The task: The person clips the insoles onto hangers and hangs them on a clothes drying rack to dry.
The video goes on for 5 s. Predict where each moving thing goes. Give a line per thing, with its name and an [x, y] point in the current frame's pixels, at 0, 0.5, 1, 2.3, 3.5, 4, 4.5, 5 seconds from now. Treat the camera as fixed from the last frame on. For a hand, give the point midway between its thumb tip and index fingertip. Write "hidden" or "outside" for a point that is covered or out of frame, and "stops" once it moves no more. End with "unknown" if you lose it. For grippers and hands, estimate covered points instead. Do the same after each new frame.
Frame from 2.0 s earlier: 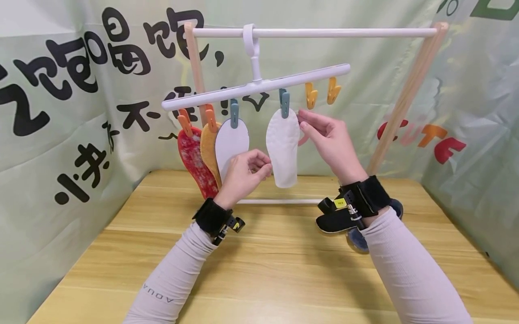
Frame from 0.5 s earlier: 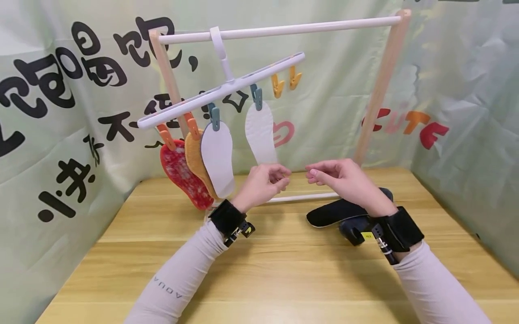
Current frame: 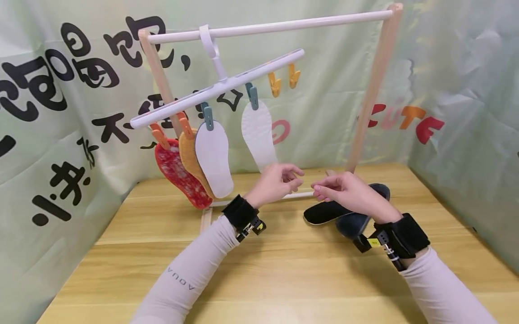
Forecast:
left hand: [308, 181] [313, 183] [317, 187] [327, 199] [332, 207] [330, 211] [326, 213] [322, 215]
right hand: [318, 190] [329, 204] [344, 215] [348, 218] [355, 213] [352, 214] [351, 215] [347, 217]

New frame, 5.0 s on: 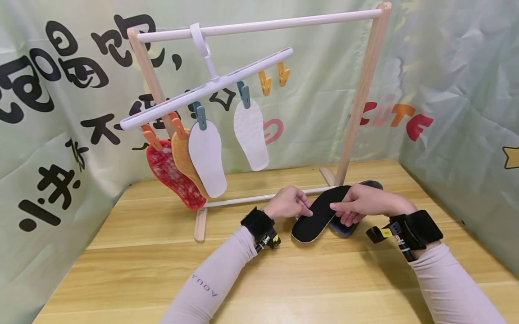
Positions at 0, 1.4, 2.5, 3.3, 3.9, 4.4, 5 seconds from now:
black insole: [320, 212] [314, 208] [312, 198] [313, 195] [311, 194] [308, 193] [293, 178]
left hand: [316, 213] [307, 213] [305, 207] [306, 205] [305, 199] [302, 196] [288, 183]
right hand: [341, 215] [334, 210] [331, 195] [329, 189] [327, 188] [325, 186] [311, 153]

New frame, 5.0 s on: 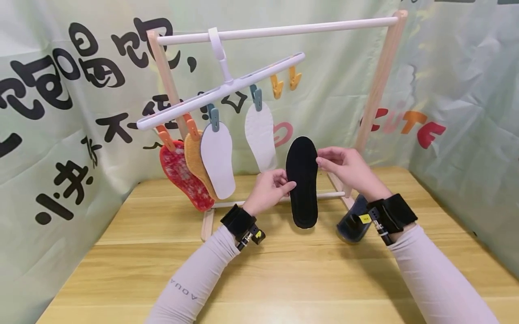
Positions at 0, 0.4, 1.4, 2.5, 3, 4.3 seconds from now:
black insole: [302, 182] [296, 171] [282, 157] [280, 154] [283, 155] [284, 152]
left hand: [296, 187] [291, 177] [280, 164] [276, 161] [279, 161] [281, 160]
right hand: [320, 157] [309, 130] [281, 82] [285, 84] [284, 87] [283, 88]

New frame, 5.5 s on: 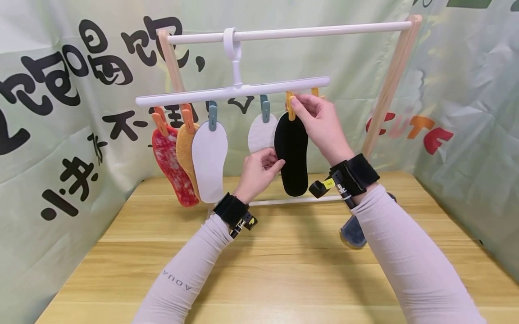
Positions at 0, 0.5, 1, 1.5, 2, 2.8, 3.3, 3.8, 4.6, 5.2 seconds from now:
black insole: [292, 153] [294, 150] [291, 137] stops
blue-gray plush insole: [354, 231] [354, 231] [354, 231] [354, 231] [354, 231] [354, 231] [354, 231] [354, 231] [354, 231] [382, 220]
left hand: [286, 163] [287, 168] [289, 175] [296, 182] [298, 187] [301, 191] [303, 192] [312, 194] [339, 202] [347, 212]
right hand: [296, 99] [311, 119] [318, 135] [317, 152] [309, 165] [312, 172] [317, 177] [335, 174] [372, 186] [389, 202]

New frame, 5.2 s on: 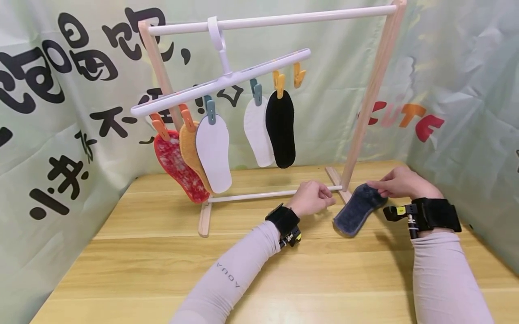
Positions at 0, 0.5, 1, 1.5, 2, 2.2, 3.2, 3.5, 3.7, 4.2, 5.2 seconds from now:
left hand: [339, 202] [341, 206] [345, 213] [347, 216] [349, 218] [349, 219] [347, 219] stops
right hand: [380, 190] [386, 198] [389, 201] [388, 202] [385, 202] [384, 201] [378, 200] [377, 198] [377, 197] [376, 194] [387, 186]

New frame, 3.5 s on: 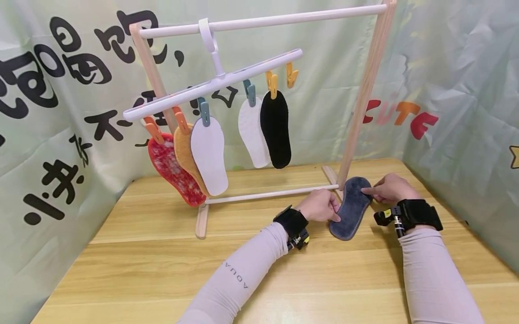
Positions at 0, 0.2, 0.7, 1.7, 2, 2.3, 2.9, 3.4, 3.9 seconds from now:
blue-gray plush insole: [352, 208] [351, 208] [350, 205] [355, 198] [355, 196] [356, 193] [358, 188] [360, 184] [358, 178]
right hand: [374, 197] [373, 195] [372, 193] [383, 185] [383, 182] [383, 180] [383, 172] [386, 166] [381, 162]

